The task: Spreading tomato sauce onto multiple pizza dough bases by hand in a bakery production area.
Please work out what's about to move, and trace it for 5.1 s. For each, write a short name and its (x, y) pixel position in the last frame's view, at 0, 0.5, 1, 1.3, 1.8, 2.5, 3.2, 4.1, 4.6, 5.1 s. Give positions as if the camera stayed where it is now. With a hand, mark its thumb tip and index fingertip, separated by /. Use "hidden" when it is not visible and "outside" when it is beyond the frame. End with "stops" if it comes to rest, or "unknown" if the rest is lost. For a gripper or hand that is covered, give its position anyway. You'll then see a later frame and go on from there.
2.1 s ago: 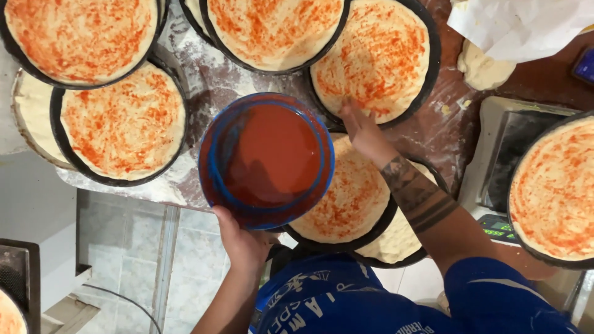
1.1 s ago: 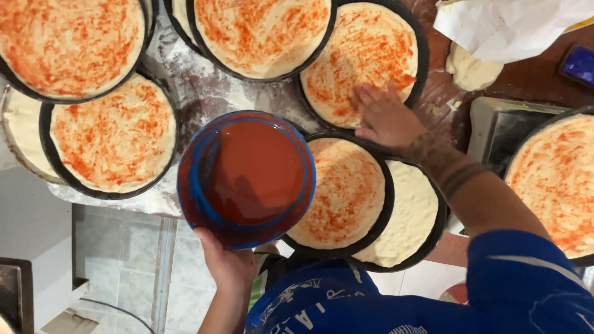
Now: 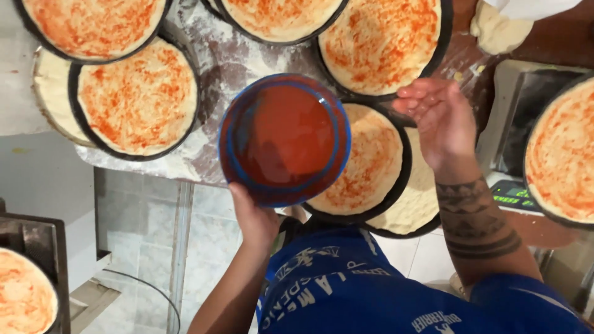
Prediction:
blue bowl of tomato sauce: (285, 140) (214, 195) (155, 256) (160, 242) (197, 204) (227, 165) (219, 162) (171, 198) (172, 200) (161, 198)
black round pan with sauced pizza dough: (355, 162) (350, 156) (347, 173) (352, 136) (329, 23) (287, 63) stops
left hand: (228, 181)/(241, 154) (154, 244)/(176, 207) (107, 327)/(126, 261) (112, 314)/(126, 253) (153, 266)/(165, 218) (174, 209)/(190, 178) (170, 195)/(168, 175) (121, 239)/(140, 212) (121, 243)/(141, 210) (107, 243)/(125, 215)
right hand: (457, 86)/(415, 81) (400, 167)/(412, 170) (403, 189)/(415, 198) (408, 161)/(414, 157) (352, 83)/(352, 86) (265, 150)/(262, 152) (224, 145)/(231, 153) (245, 139)/(258, 108) (239, 141)/(246, 108) (245, 162)/(248, 120)

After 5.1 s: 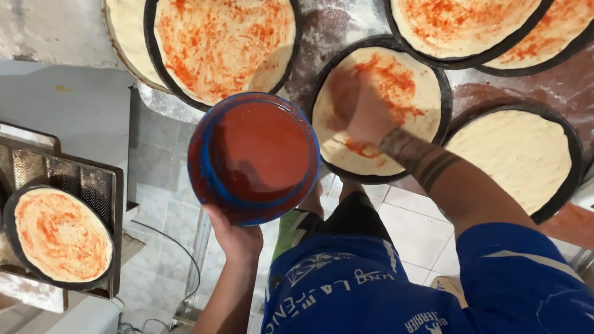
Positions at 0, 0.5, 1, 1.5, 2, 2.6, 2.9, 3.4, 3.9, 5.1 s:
blue bowl of tomato sauce: (253, 158) (256, 162) (261, 160) (265, 149) (250, 132) (207, 134) (208, 134) (224, 133) (249, 142) (465, 179)
left hand: (200, 201)/(212, 172) (205, 210)/(216, 180) (215, 218)/(225, 187) (217, 210)/(226, 176) (179, 171)/(197, 137) (134, 176)/(161, 137) (136, 171)/(165, 131) (148, 162)/(178, 123) (174, 161)/(201, 129) (405, 201)/(406, 171)
right hand: (329, 129)/(343, 79) (331, 154)/(318, 113) (349, 180)/(328, 145) (361, 193)/(335, 158) (328, 124)/(339, 82) (372, 84)/(413, 67) (339, 110)/(379, 90) (344, 117)/(387, 108) (353, 127)/(394, 115) (437, 187)/(437, 195)

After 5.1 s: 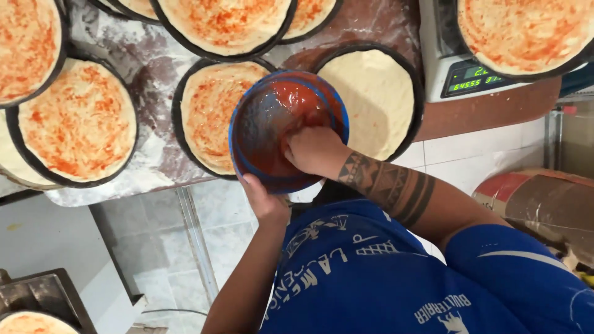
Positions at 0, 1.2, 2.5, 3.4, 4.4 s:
blue bowl of tomato sauce: (288, 131) (248, 154) (248, 158) (266, 143) (273, 110)
left hand: (243, 172)/(242, 149) (221, 210)/(219, 181) (220, 217)/(219, 183) (227, 199)/(232, 168) (217, 139)/(227, 117)
right hand: (284, 148)/(297, 153) (319, 118)/(327, 84) (324, 110)/(335, 84) (385, 153)/(366, 120) (356, 96)/(349, 99)

